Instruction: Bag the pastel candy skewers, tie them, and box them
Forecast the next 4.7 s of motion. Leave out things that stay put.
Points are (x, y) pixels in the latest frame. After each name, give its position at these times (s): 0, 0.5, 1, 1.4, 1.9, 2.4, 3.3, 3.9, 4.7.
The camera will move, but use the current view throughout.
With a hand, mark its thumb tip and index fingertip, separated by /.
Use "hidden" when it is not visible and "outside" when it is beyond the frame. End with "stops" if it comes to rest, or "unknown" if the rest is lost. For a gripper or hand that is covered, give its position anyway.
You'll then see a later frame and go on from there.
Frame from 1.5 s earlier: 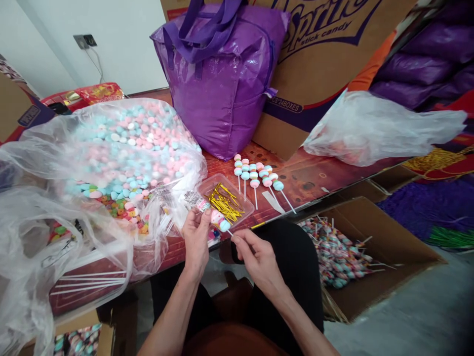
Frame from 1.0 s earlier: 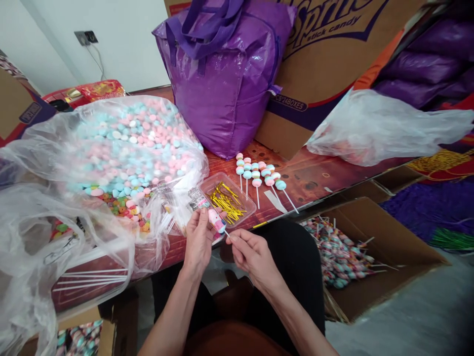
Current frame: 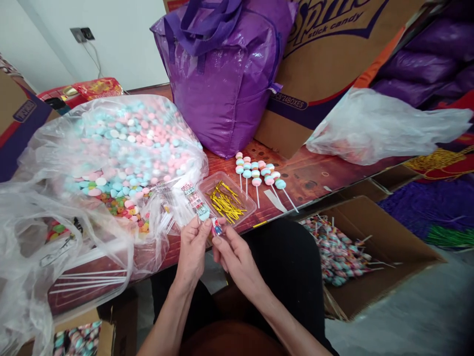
pastel candy skewer: (200, 208) (192, 209) (196, 202) (203, 200) (215, 198) (222, 202) (232, 209) (218, 205) (202, 214)
printed clear candy wrapper: (198, 205) (190, 206) (195, 199) (202, 197) (216, 195) (223, 199) (234, 207) (219, 202) (200, 212)
gold twist tie: hidden hidden hidden (226, 198) (207, 214) (215, 219) (224, 229) (217, 223) (215, 230)
left hand: (213, 220)/(218, 220) (197, 224)/(195, 232) (200, 218)/(193, 217) (204, 213)/(198, 214) (216, 217)/(213, 220) (218, 216)/(214, 225) (225, 227)/(226, 226) (221, 222)/(219, 225) (200, 217)/(218, 216)
right hand: (214, 235)/(212, 242) (217, 219)/(217, 230) (232, 204)/(226, 203) (225, 197)/(229, 190) (223, 217)/(221, 220) (224, 220)/(225, 227) (227, 227)/(232, 234) (229, 230)/(215, 225) (224, 228)/(218, 234)

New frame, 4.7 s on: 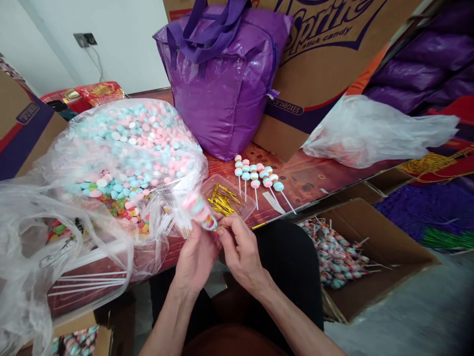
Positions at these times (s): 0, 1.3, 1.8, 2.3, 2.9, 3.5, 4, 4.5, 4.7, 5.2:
pastel candy skewer: (202, 215) (217, 212) (289, 219) hidden hidden hidden hidden hidden hidden hidden
printed clear candy wrapper: (201, 213) (215, 210) (287, 215) hidden hidden hidden hidden hidden hidden hidden
gold twist tie: (216, 230) (229, 228) (298, 243) hidden hidden hidden hidden hidden hidden hidden
pastel candy skewer: (273, 179) (273, 179) (273, 179) (273, 179) (273, 179) (273, 179) (273, 179) (273, 179) (281, 178) (266, 215)
printed clear candy wrapper: hidden hidden hidden (205, 223) (207, 225) (220, 221) (226, 219) (223, 209) (219, 207) (214, 205)
left hand: (201, 218)/(218, 217) (232, 228)/(233, 244) (269, 248)/(274, 258) (201, 217)/(199, 219) (200, 226)/(194, 233) (225, 213)/(217, 220) (222, 207)/(220, 214) (216, 194)/(212, 198) (211, 194)/(208, 200) (204, 196)/(205, 205)
right hand: (224, 229)/(218, 235) (246, 263)/(231, 253) (306, 264)/(296, 278) (333, 249)/(320, 249) (222, 229)/(222, 236) (247, 217)/(244, 238) (258, 212)/(255, 235) (288, 194)/(288, 195) (298, 192)/(293, 194) (300, 237)/(297, 243)

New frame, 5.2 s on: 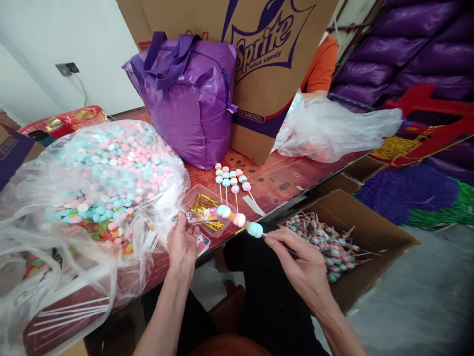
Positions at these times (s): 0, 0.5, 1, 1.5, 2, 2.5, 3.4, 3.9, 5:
pastel candy skewer: (240, 221) (236, 231) (237, 231) (235, 233) (233, 232) (227, 240) (207, 238) (205, 231) (187, 221)
printed clear candy wrapper: (196, 216) (195, 219) (193, 218) (193, 220) (190, 221) (192, 229) (190, 224) (195, 222) (186, 218)
left hand: (182, 209)/(184, 217) (183, 212)/(181, 218) (183, 210)/(183, 216) (181, 211)/(182, 221) (177, 211)/(181, 218) (177, 214)/(182, 221) (190, 218)/(195, 219) (194, 219)/(204, 221) (198, 232)/(206, 236)
right hand: (267, 239)/(265, 245) (266, 247)/(262, 251) (264, 243)/(262, 252) (263, 245)/(261, 258) (262, 245)/(261, 260) (256, 247)/(256, 262) (230, 254)/(230, 269) (223, 248)/(221, 261) (200, 254)/(200, 263)

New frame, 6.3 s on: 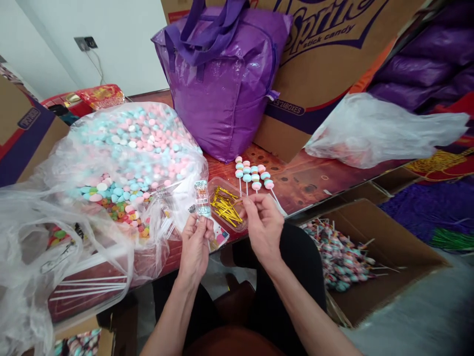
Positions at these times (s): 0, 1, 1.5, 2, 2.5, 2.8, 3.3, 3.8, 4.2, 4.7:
pastel candy skewer: (202, 201) (234, 209) (241, 215) (239, 208) (286, 212) (341, 236) (357, 241) hidden hidden hidden
printed clear candy wrapper: (202, 198) (234, 206) (242, 212) (240, 205) (288, 209) (340, 233) (355, 236) hidden hidden hidden
gold twist tie: (249, 202) (221, 225) (236, 236) (243, 231) (278, 239) (340, 255) (366, 270) hidden hidden hidden
printed clear candy wrapper: hidden hidden hidden hidden hidden hidden hidden (207, 225) (208, 225) (222, 231)
left hand: (210, 217)/(203, 222) (228, 223)/(223, 227) (238, 229)/(235, 234) (242, 229)/(237, 233) (282, 231)/(276, 225) (320, 245)/(321, 266) (309, 258)/(309, 255) (196, 222)/(195, 223) (207, 221)/(206, 223) (219, 229)/(217, 232)
right hand: (244, 199)/(244, 204) (234, 228)/(233, 237) (243, 233)/(245, 243) (255, 234)/(238, 229) (292, 238)/(283, 246) (361, 260)/(351, 271) (380, 281)/(358, 290) (307, 243)/(299, 235) (249, 246)/(240, 242) (228, 235)/(230, 241)

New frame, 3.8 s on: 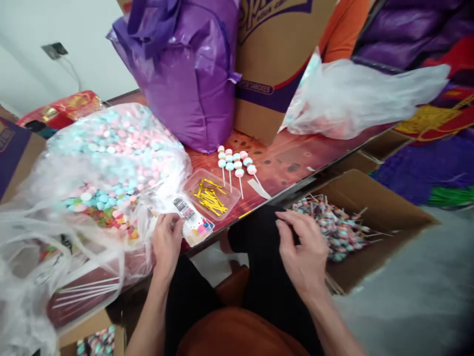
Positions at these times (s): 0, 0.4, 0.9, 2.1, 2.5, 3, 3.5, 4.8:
pastel candy skewer: (248, 162) (248, 162) (248, 162) (248, 162) (258, 162) (257, 194) (247, 205) (211, 208)
printed clear candy wrapper: (193, 219) (193, 219) (198, 223) (216, 187) (210, 182) (208, 186) (208, 195) (201, 200)
left hand: (181, 218)/(180, 219) (191, 215)/(191, 217) (193, 222)/(194, 225) (212, 178)/(208, 186) (202, 174)/(201, 180) (202, 177)/(202, 184) (208, 185)/(206, 186) (209, 200)/(213, 201)
right hand: (281, 222)/(274, 215) (228, 233)/(219, 231) (204, 226)/(207, 231) (252, 173)/(253, 181) (276, 173)/(272, 180) (289, 211)/(284, 213) (280, 217)/(275, 222) (235, 229)/(233, 240)

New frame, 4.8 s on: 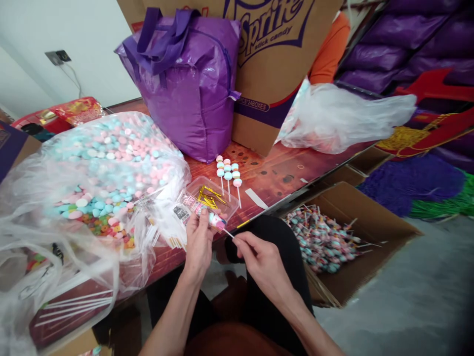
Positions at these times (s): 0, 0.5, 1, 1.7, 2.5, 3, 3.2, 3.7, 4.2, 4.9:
pastel candy skewer: (211, 218) (184, 215) (164, 226) (166, 210) (202, 205) (204, 216) (209, 214) (197, 206) (196, 205) (199, 219)
printed clear candy wrapper: (201, 210) (182, 212) (163, 223) (167, 207) (203, 201) (206, 213) (211, 211) (199, 203) (196, 202) (198, 215)
gold twist tie: hidden hidden hidden hidden (195, 223) (202, 237) (204, 233) (197, 227) (198, 225) (211, 240)
left hand: (210, 209)/(213, 210) (195, 223)/(199, 222) (176, 241)/(180, 233) (169, 225)/(171, 229) (202, 225)/(199, 224) (202, 233)/(201, 236) (200, 229)/(203, 231) (201, 228)/(200, 225) (197, 224)/(201, 220) (216, 240)/(222, 240)
right hand: (235, 239)/(232, 250) (208, 244)/(212, 260) (178, 241)/(184, 262) (192, 188)/(189, 191) (207, 227)/(208, 231) (203, 234)/(205, 239) (208, 231)/(206, 234) (211, 232)/(193, 229) (206, 228)/(199, 234) (211, 251)/(213, 268)

